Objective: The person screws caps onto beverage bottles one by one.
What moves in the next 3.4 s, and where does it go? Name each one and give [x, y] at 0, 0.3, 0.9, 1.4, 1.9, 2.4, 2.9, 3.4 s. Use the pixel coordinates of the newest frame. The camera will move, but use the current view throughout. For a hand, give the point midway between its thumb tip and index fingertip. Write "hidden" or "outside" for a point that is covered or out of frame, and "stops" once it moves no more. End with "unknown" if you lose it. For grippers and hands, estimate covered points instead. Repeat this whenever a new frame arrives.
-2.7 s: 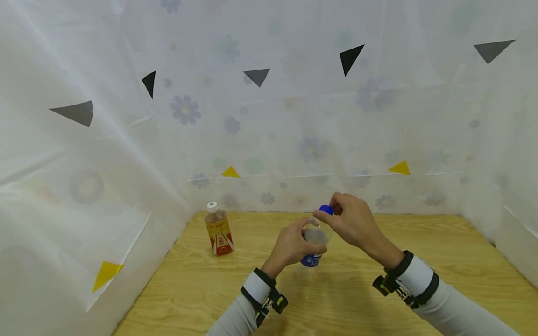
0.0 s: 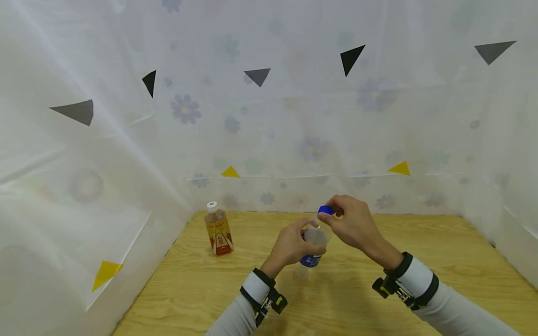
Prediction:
clear plastic bottle with blue label: [313, 248] [313, 249] [313, 249] [313, 249] [313, 249] [313, 249] [312, 248] [286, 198]
blue bottle cap: [325, 212] [325, 212] [325, 213] [326, 214] [325, 214] [325, 214] [323, 210] [286, 163]
left hand: [325, 240] [325, 239] [325, 240] [326, 240] [325, 241] [325, 241] [323, 237] [294, 192]
right hand: [324, 215] [323, 212] [326, 213] [327, 214] [327, 216] [327, 216] [326, 209] [335, 219]

